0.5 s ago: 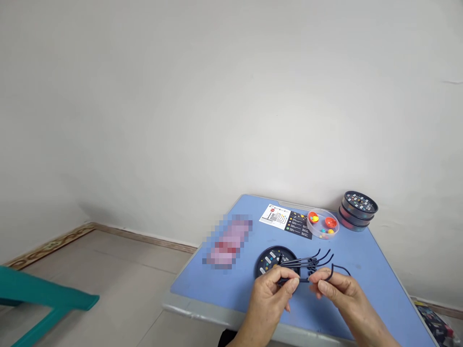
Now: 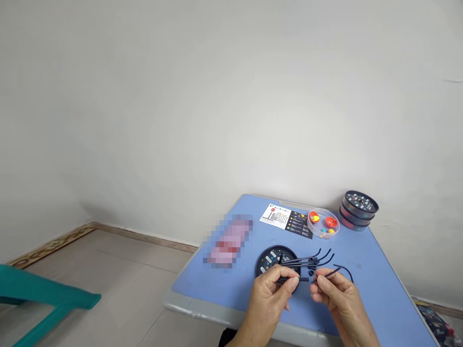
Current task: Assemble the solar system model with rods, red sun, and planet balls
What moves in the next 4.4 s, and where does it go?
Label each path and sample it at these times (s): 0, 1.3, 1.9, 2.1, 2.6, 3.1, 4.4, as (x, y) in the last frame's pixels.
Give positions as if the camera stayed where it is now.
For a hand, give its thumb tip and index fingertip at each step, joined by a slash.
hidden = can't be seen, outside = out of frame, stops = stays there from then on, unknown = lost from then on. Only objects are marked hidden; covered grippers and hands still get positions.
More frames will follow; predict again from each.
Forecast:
black curved arm rod with ring end: (313, 280) (312, 281) (312, 282) (309, 281) (307, 255) (305, 252) (301, 255)
left hand: (300, 278)/(300, 282) (301, 280)/(301, 284) (302, 280)/(302, 288) (301, 283)/(300, 281) (282, 256)/(288, 250) (283, 253)/(287, 252) (281, 260)/(284, 260)
right hand: (319, 276)/(316, 274) (319, 276)/(318, 279) (316, 277)/(315, 281) (314, 277)/(313, 279) (313, 252)/(313, 254) (317, 251)/(320, 241) (342, 254)/(337, 246)

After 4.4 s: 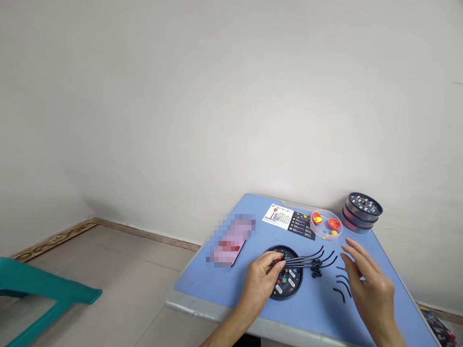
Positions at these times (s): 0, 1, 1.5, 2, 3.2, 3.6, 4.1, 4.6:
black curved arm rod with ring end: (305, 257) (305, 257) (305, 257) (305, 257) (296, 251) (304, 240) (334, 263) (326, 276)
long black curved arm rod with ring end: (305, 260) (305, 260) (305, 260) (305, 260) (305, 260) (305, 260) (303, 255) (308, 250)
right hand: (347, 256)/(341, 248) (356, 270)/(350, 270) (360, 270)/(354, 277) (356, 259)/(349, 256) (291, 255)/(287, 265) (298, 241)/(294, 248) (317, 265)/(314, 277) (313, 270)/(307, 280)

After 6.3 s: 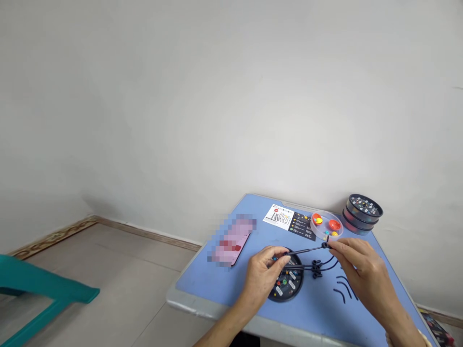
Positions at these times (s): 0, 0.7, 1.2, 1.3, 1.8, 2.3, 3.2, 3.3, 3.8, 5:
black curved arm rod with ring end: (342, 250) (333, 242) (307, 255) (306, 255) (315, 261) (309, 257) (306, 257) (306, 257) hidden hidden
long black curved arm rod with ring end: (307, 250) (302, 258) (297, 259) (296, 259) (291, 260) (300, 244) (298, 244) (298, 246) (307, 249) (303, 258)
left hand: (288, 257)/(291, 255) (283, 269)/(286, 269) (282, 270)/(285, 271) (282, 271)/(285, 271) (284, 262)/(288, 262) (280, 252)/(285, 248) (280, 256)/(283, 252) (280, 258)/(283, 254) (287, 260)/(292, 256) (284, 266)/(285, 267)
right hand: (336, 251)/(326, 245) (317, 246)/(313, 250) (297, 252)/(293, 262) (296, 252)/(294, 263) (308, 261)/(302, 269) (299, 256)/(293, 264) (294, 261)/(285, 262) (292, 263)/(286, 266) (291, 266)/(286, 271) (328, 287)/(321, 281)

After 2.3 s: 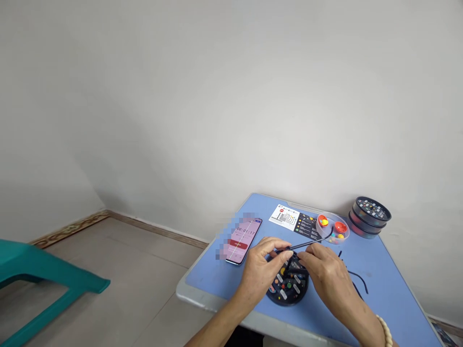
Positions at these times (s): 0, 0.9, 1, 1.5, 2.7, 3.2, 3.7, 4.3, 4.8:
black curved arm rod with ring end: (316, 257) (314, 257) (313, 257) hidden hidden hidden hidden (342, 259) (335, 260)
long black curved arm rod with ring end: (310, 244) (307, 244) (307, 246) (316, 249) (310, 258) (315, 250) (301, 246) (317, 248) (310, 254)
left hand: (288, 251)/(293, 248) (288, 255)/(290, 251) (288, 257)/(290, 253) (294, 260)/(300, 255) (291, 266)/(292, 266) (295, 257)/(298, 254) (285, 257)/(285, 254) (295, 257)/(298, 255) (295, 259)/(298, 256)
right hand: (307, 256)/(300, 264) (301, 260)/(292, 261) (299, 263)/(292, 265) (298, 265)/(292, 270) (335, 289)/(328, 282) (312, 274)/(303, 269) (299, 262)/(293, 266) (332, 258)/(320, 260) (326, 256)/(316, 262)

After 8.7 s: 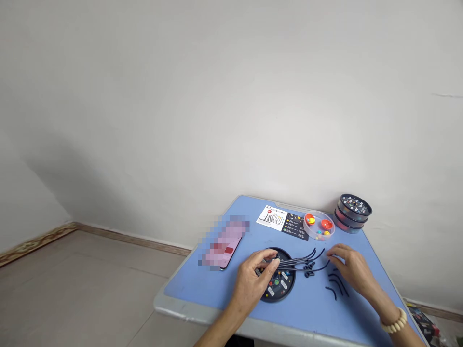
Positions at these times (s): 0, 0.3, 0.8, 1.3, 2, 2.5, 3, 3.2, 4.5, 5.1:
short black ring connector: hidden hidden (319, 254) (336, 279) (304, 284) (303, 283) (302, 285) (302, 281) (302, 276) (307, 281)
short black curved rod: (342, 270) (342, 270) (342, 270) (342, 270) (342, 270) (347, 268) (354, 274) (336, 280) (329, 282) (324, 282)
left hand: (278, 260)/(279, 254) (276, 260)/(279, 254) (275, 258)/(278, 255) (308, 293)/(314, 283) (300, 287)/(306, 287) (298, 286)/(304, 287) (302, 292)/(303, 288) (305, 291)/(307, 282) (310, 273)/(309, 279) (312, 275)/(312, 280)
right hand: (332, 257)/(327, 260) (312, 257)/(312, 264) (319, 252)/(316, 258) (342, 283)/(339, 283) (348, 264)/(344, 264) (356, 269)/(349, 275) (352, 276)/(348, 274) (334, 290)/(338, 292) (333, 286)/(329, 286) (320, 285)/(323, 289)

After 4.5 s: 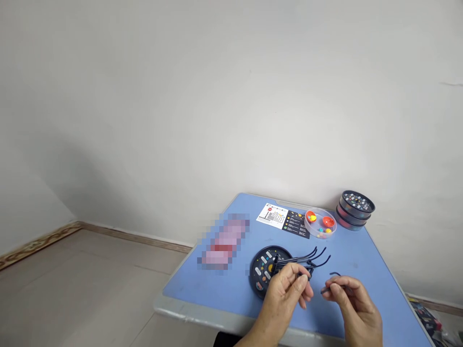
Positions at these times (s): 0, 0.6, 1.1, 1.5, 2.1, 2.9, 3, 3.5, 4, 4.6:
short black ring connector: (303, 277) (308, 281) (308, 282) (308, 282) (305, 279) (292, 270) (289, 268) (285, 253) stops
short black curved rod: (331, 285) (326, 284) (326, 284) (325, 284) (321, 280) (309, 270) (307, 269) (299, 253) stops
left hand: (311, 274)/(310, 280) (313, 276)/(313, 281) (311, 276)/(312, 281) (310, 276)/(312, 279) (308, 275)/(310, 280) (291, 272)/(294, 272) (288, 270)/(292, 269) (280, 255)/(285, 251) (280, 257)/(285, 254) (279, 260)/(285, 255)
right hand: (335, 286)/(332, 286) (321, 285)/(325, 289) (320, 285)/(325, 289) (319, 283)/(322, 288) (315, 281)/(318, 285) (310, 270)/(309, 266) (309, 268)/(307, 264) (301, 251)/(298, 248) stops

